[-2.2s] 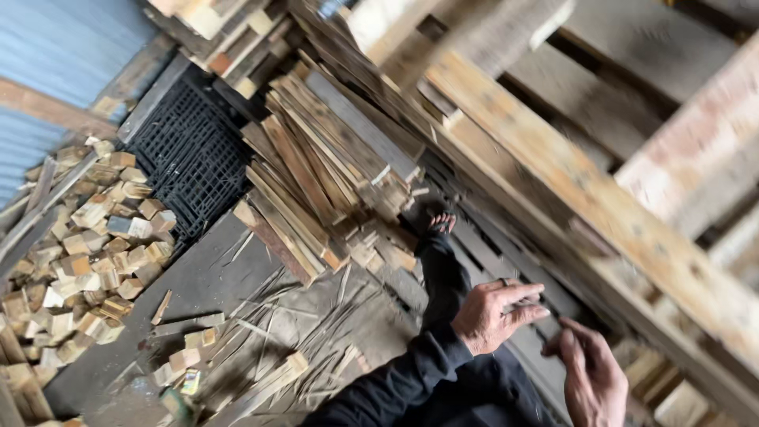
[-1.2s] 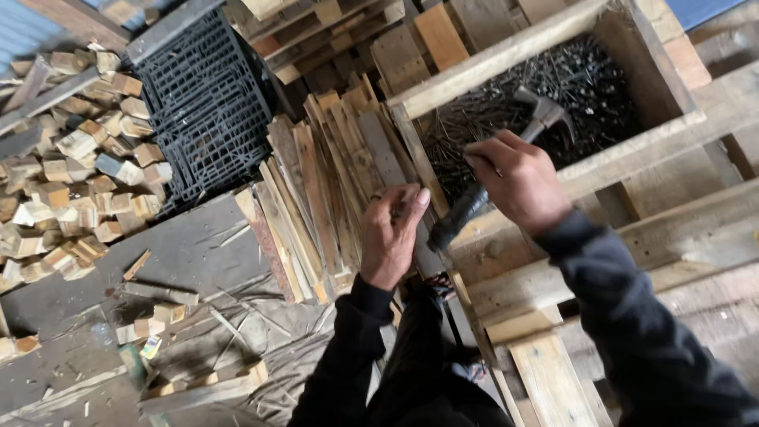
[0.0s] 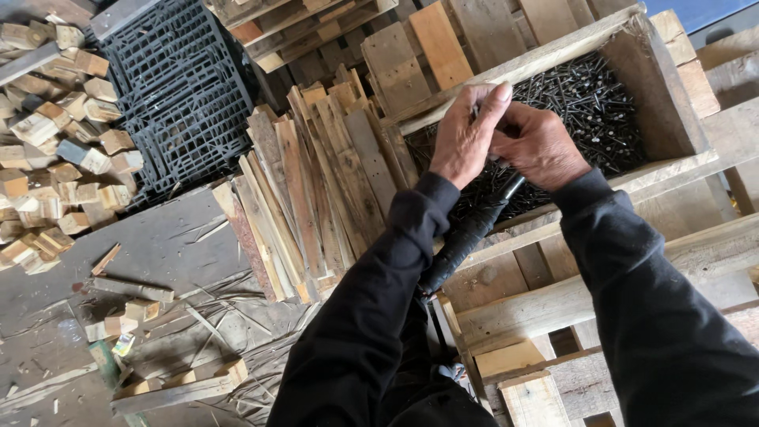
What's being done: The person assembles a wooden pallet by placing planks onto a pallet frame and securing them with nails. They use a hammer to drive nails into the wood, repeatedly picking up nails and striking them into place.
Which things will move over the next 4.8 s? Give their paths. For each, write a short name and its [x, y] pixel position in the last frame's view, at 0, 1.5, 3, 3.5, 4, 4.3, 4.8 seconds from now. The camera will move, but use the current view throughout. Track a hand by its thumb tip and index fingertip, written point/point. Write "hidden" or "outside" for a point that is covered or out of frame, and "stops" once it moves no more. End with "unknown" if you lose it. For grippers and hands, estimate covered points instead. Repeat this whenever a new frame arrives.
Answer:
claw hammer with dark grip: [498, 204] [498, 204] [498, 204] [498, 204] [515, 205] [579, 232] outside
handful of steel nails: [492, 123] [478, 133] [474, 145] [495, 153] [451, 180] [406, 229] outside
left hand: [505, 91]/[501, 99] [446, 88]/[467, 84] [460, 95]/[486, 105] [502, 121]/[508, 135] [453, 149]/[459, 148] [397, 193]/[409, 200] outside
right hand: [486, 137]/[488, 129] [490, 147]/[492, 145] [524, 141]/[520, 129] [513, 151]/[514, 148] [480, 260]/[444, 277] [542, 215]/[524, 231] outside

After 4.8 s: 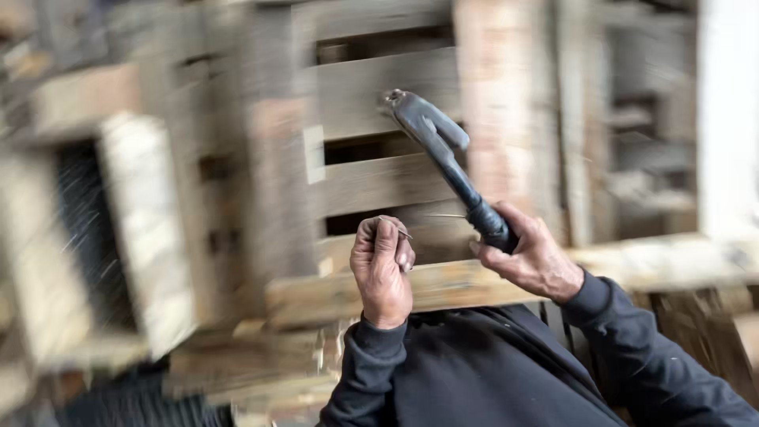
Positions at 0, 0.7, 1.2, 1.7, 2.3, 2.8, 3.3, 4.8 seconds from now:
claw hammer with dark grip: [452, 173] [626, 335] [594, 309] [648, 350] [748, 399] [749, 391] outside [749, 346]
handful of steel nails: [394, 232] [607, 274] [591, 256] [698, 255] [707, 275] [698, 230] [702, 221] [701, 193]
left hand: [385, 230]/[395, 235] [628, 276]/[619, 274] [604, 260]/[600, 258] [717, 263]/[711, 257] [722, 285]/[726, 280] [719, 237]/[714, 222] [721, 221]/[721, 212] [729, 187]/[720, 193]
right hand: [473, 246]/[477, 222] [587, 365]/[579, 368] [565, 351]/[568, 348] [616, 385]/[607, 379] [711, 420]/[684, 402] [706, 419]/[678, 408] outside/[712, 422] [708, 379]/[678, 376]

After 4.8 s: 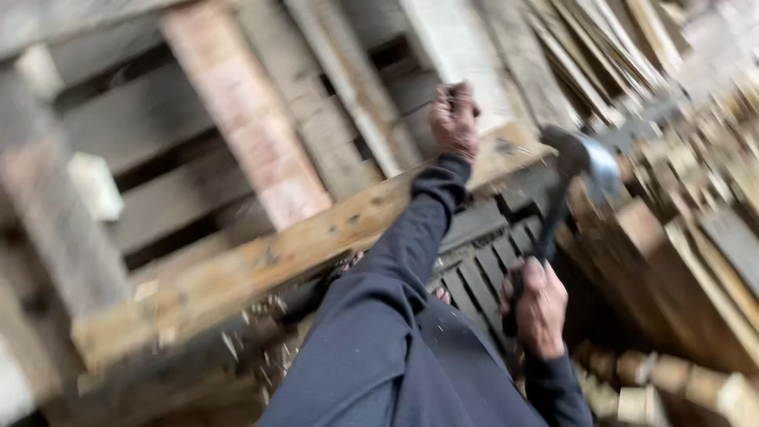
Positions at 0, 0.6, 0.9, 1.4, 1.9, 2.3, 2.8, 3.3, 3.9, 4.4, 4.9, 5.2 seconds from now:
claw hammer with dark grip: [551, 219] [374, 198] [282, 238] [224, 241] [169, 257] [160, 237] [172, 185] [200, 168] [231, 143] [186, 203] [184, 155] [195, 171]
handful of steel nails: [454, 101] [161, 361] [88, 332] [105, 336] [113, 332] [115, 329] [160, 326] [143, 331] hidden hidden hidden hidden
single steel nail: hidden hidden hidden [52, 335] [72, 326] [71, 320] [53, 354] stops
left hand: [466, 86]/[470, 95] [158, 350]/[160, 341] [75, 318]/[72, 311] [93, 319]/[87, 317] [109, 302]/[100, 302] [117, 296]/[103, 300] [149, 298]/[117, 336] [118, 315]/[106, 318] [148, 308]/[128, 324] [155, 302]/[140, 313] [154, 304]/[142, 305] [146, 310]/[126, 324]
right hand: [533, 264]/[518, 272] [396, 258]/[391, 253] [309, 258]/[327, 251] [257, 249]/[282, 239] [198, 249]/[224, 242] [192, 253]/[214, 252] [201, 181]/[245, 210] [239, 162]/[269, 192] [252, 133]/[290, 152] [180, 187]/[232, 178] [215, 140]/[234, 175] [201, 147]/[223, 172]

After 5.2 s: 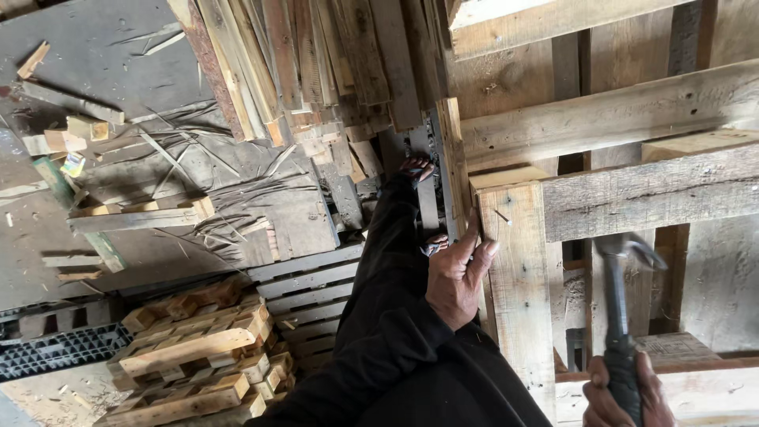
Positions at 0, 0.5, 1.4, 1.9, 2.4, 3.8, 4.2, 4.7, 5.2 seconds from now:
claw hammer with dark grip: [617, 318] [677, 346] [556, 310] [567, 345] [623, 291] [560, 273] [534, 274] [508, 274] outside
left hand: [493, 250]/[479, 206] [492, 251]/[478, 207] [488, 238]/[456, 178] [505, 223]/[496, 174] [495, 223]/[483, 180] [482, 193]/[487, 189] [512, 212]/[493, 197] [504, 200]/[495, 214] [464, 198]/[475, 212]
right hand: [644, 353]/[610, 375] [661, 401]/[605, 407] [558, 364]/[537, 353] [558, 383]/[550, 391] [624, 374]/[593, 347] [549, 325]/[533, 313] [560, 342]/[574, 312] [544, 347]/[548, 311] outside/[595, 380]

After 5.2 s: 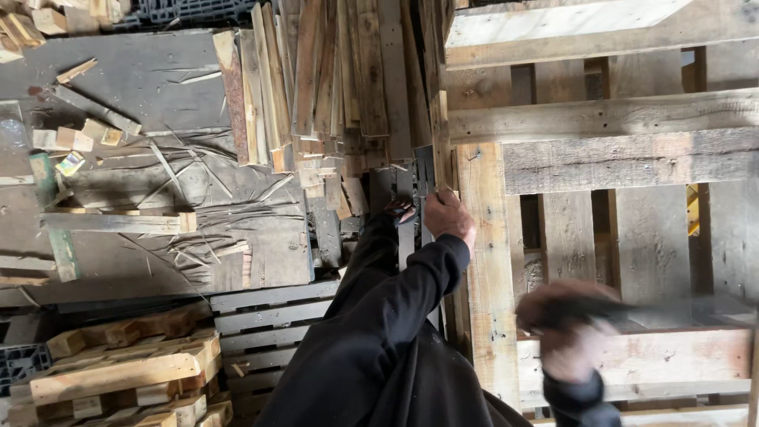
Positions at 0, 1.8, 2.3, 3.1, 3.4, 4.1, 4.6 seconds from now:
claw hammer with dark grip: [617, 313] [700, 282] [590, 310] [496, 335] [481, 381] [400, 387] [343, 419]
handful of steel nails: hidden hidden hidden [402, 216] [500, 245] [528, 318] [532, 336]
left hand: [441, 185]/[450, 202] [449, 173]/[457, 188] [403, 138]/[418, 153] [412, 191]/[431, 180] [515, 212]/[531, 217] [557, 314]/[532, 319] [543, 352]/[526, 333]
right hand: [573, 315]/[540, 283] [707, 304]/[659, 295] [429, 168]/[423, 174] [485, 392]/[479, 389] [461, 417]/[464, 406] [370, 400]/[361, 401] outside

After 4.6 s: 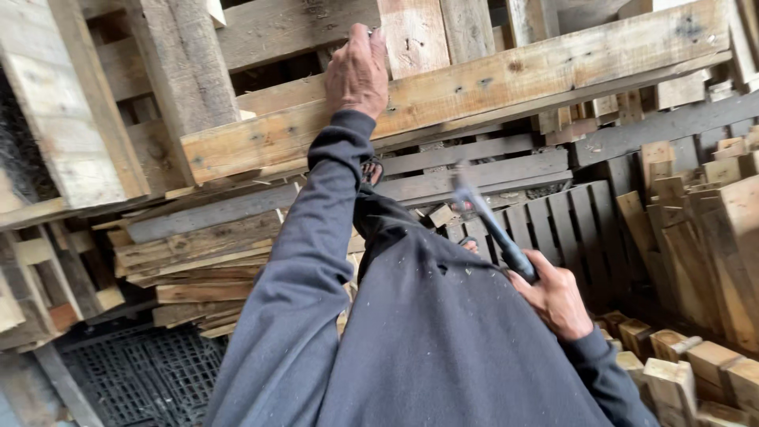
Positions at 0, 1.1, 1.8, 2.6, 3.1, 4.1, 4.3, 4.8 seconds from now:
claw hammer with dark grip: [498, 231] [441, 200] [695, 90] [512, 149] [505, 109] [524, 179] [494, 227] [434, 205]
handful of steel nails: [369, 36] [334, 52] [382, 59] [390, 69] [395, 75] [376, 59] stops
left hand: [380, 21]/[370, 42] [350, 43]/[355, 39] [388, 60]/[383, 53] [398, 47]/[399, 41] [413, 68]/[411, 55] [397, 58]/[391, 71] [399, 55]/[390, 73] [393, 59]/[386, 73]
right hand: [507, 272]/[518, 252] [466, 237]/[480, 214] [673, 116]/[669, 134] [516, 167]/[502, 186] [514, 113]/[511, 139] [533, 215]/[519, 233] [488, 266]/[490, 272] [446, 234]/[461, 225]

